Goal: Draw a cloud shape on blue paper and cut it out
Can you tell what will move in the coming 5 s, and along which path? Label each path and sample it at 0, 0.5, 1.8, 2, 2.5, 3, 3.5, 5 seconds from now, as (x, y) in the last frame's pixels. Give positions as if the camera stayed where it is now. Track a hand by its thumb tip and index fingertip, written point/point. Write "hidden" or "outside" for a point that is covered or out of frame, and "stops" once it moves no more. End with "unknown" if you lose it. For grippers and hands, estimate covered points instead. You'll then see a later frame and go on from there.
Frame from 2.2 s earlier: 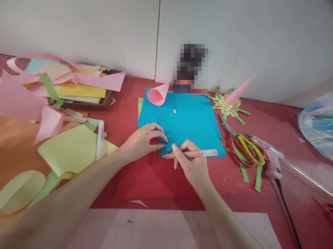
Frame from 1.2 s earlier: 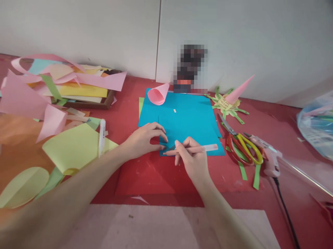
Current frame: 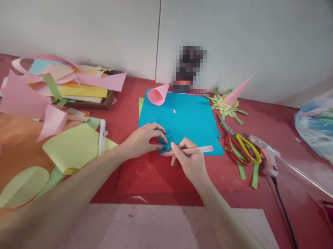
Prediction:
pink marker pen: (187, 151) (188, 150) (190, 150) (190, 150) (193, 150) (195, 149) (190, 151) (186, 163)
right hand: (173, 143)/(178, 157) (174, 142)/(180, 156) (176, 141)/(181, 154) (175, 141)/(182, 154) (179, 140)/(185, 154) (182, 139)/(187, 153) (176, 142)/(181, 156) (169, 153)/(178, 168)

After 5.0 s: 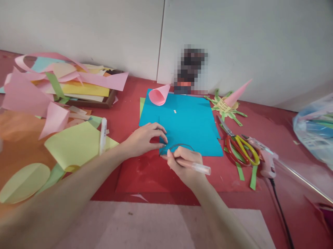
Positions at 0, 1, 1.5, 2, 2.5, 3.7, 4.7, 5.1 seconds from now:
pink marker pen: (186, 163) (227, 148) (247, 158) (191, 134) (186, 136) stops
left hand: (165, 145)/(166, 144) (165, 146)/(166, 143) (164, 148)/(169, 142) (162, 145)/(168, 140) (161, 141)/(166, 137) stops
right hand: (169, 153)/(178, 168) (215, 134)/(209, 131) (222, 143)/(214, 154) (178, 128)/(182, 138) (173, 133)/(180, 141) (172, 135)/(179, 142) (172, 133)/(179, 141) (173, 132)/(180, 140)

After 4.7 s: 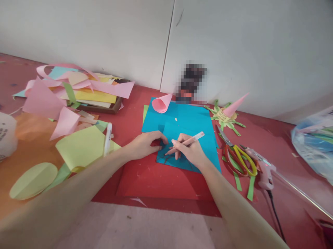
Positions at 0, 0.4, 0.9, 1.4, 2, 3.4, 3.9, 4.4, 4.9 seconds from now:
pink marker pen: (184, 144) (185, 143) (187, 142) (188, 141) (188, 141) (190, 140) (191, 140) (193, 140) (194, 140)
right hand: (173, 140)/(179, 148) (173, 139)/(180, 147) (175, 138)/(181, 146) (175, 136)/(181, 145) (176, 136)/(182, 144) (180, 135)/(184, 144) (180, 136)/(184, 145) (183, 137)/(187, 144) (184, 137)/(189, 145)

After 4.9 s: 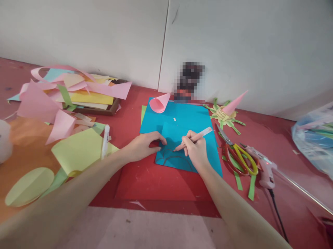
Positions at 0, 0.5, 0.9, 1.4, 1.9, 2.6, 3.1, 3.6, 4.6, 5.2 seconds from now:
pink marker pen: (193, 140) (193, 140) (192, 140) (195, 139) (212, 147) (221, 161) (199, 149) (194, 150) stops
left hand: (160, 148)/(166, 145) (160, 148)/(166, 145) (160, 148)/(166, 145) (161, 147)/(166, 146) (159, 144)/(164, 146) (157, 144)/(161, 145) (157, 147)/(163, 148) (157, 143)/(163, 145) (155, 143)/(162, 144) (153, 142)/(162, 144)
right hand: (183, 138)/(188, 145) (183, 138)/(189, 145) (183, 138)/(190, 145) (185, 133)/(190, 142) (202, 134)/(202, 148) (206, 147)/(209, 163) (188, 140)/(187, 151) (184, 141)/(189, 153) stops

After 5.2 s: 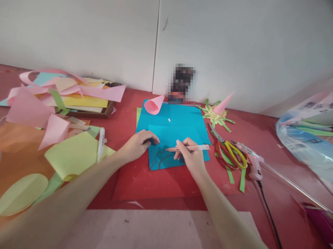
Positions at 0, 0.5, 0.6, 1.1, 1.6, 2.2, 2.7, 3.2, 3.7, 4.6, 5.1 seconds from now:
pink marker pen: (187, 149) (187, 149) (187, 149) (187, 148) (188, 148) (190, 147) (191, 147) (194, 147) (191, 147) (196, 145) (195, 146)
right hand: (178, 141)/(181, 151) (177, 142)/(181, 152) (177, 142)/(181, 152) (177, 141)/(181, 150) (178, 141)/(181, 150) (182, 140)/(184, 150) (182, 139)/(185, 150) (186, 139)/(189, 150) (183, 140)/(186, 150) (187, 137)/(190, 147) (185, 139)/(189, 148)

